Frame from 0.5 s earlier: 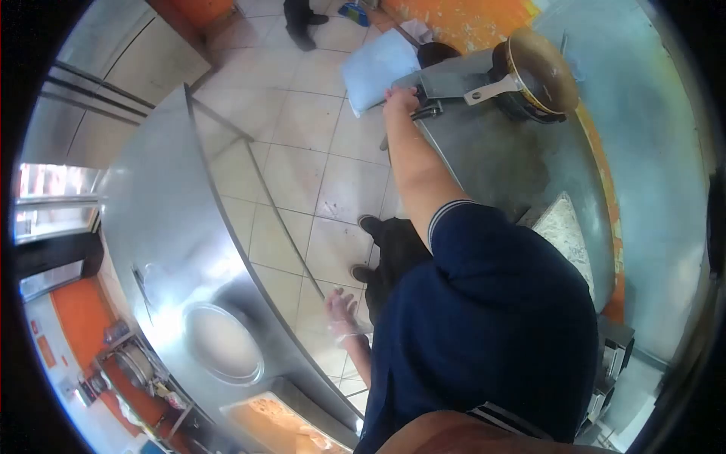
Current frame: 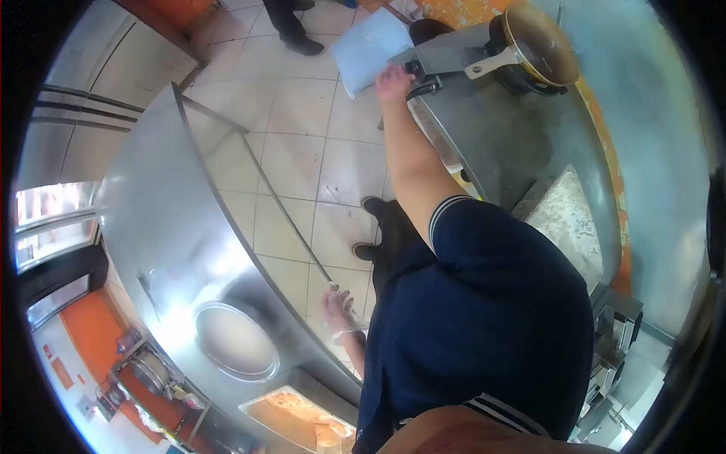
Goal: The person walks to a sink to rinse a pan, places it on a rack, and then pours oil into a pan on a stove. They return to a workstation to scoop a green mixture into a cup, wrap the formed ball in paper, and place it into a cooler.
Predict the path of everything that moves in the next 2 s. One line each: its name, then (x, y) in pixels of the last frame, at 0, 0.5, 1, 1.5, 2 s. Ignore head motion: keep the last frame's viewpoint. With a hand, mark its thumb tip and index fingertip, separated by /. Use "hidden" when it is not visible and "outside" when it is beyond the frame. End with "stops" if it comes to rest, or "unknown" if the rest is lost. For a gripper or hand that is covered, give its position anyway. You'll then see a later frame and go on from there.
left hand: (332, 290)/(330, 286) (311, 317)/(312, 307) (331, 363)/(332, 357) (418, 392)/(414, 387) (460, 388)/(461, 384)
right hand: (413, 73)/(396, 66) (368, 207)/(369, 210) (336, 241)/(339, 236) (396, 374)/(393, 369) (442, 444)/(443, 442)

